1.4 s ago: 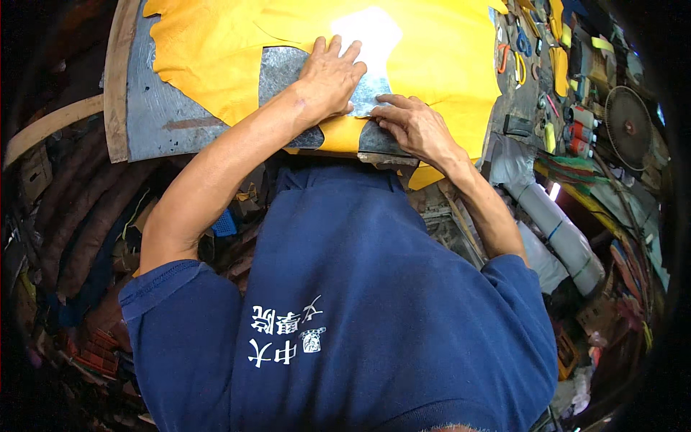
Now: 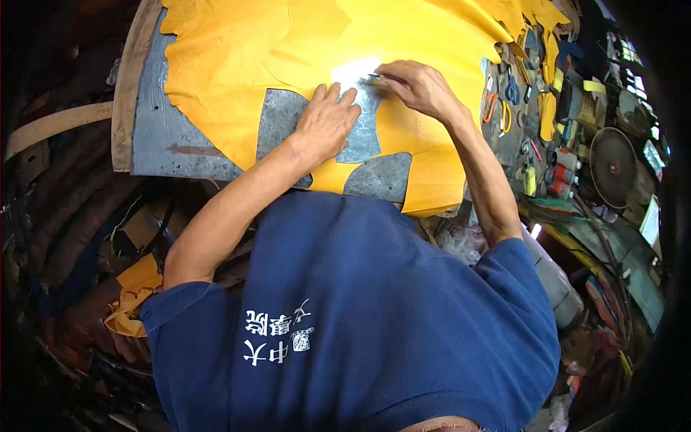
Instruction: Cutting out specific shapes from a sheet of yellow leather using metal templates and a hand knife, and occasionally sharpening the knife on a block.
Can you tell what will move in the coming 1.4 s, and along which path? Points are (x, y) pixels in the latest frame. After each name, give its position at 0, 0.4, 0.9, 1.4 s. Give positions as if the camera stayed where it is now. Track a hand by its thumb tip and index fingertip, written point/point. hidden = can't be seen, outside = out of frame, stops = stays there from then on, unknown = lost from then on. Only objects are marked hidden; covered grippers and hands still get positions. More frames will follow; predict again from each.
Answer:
small metal hand knife: (375, 76) (341, 72) (341, 73) (362, 67)
right hand: (385, 82)/(381, 72) (355, 72)/(345, 64) (353, 72)/(345, 66) (370, 66)/(364, 60)

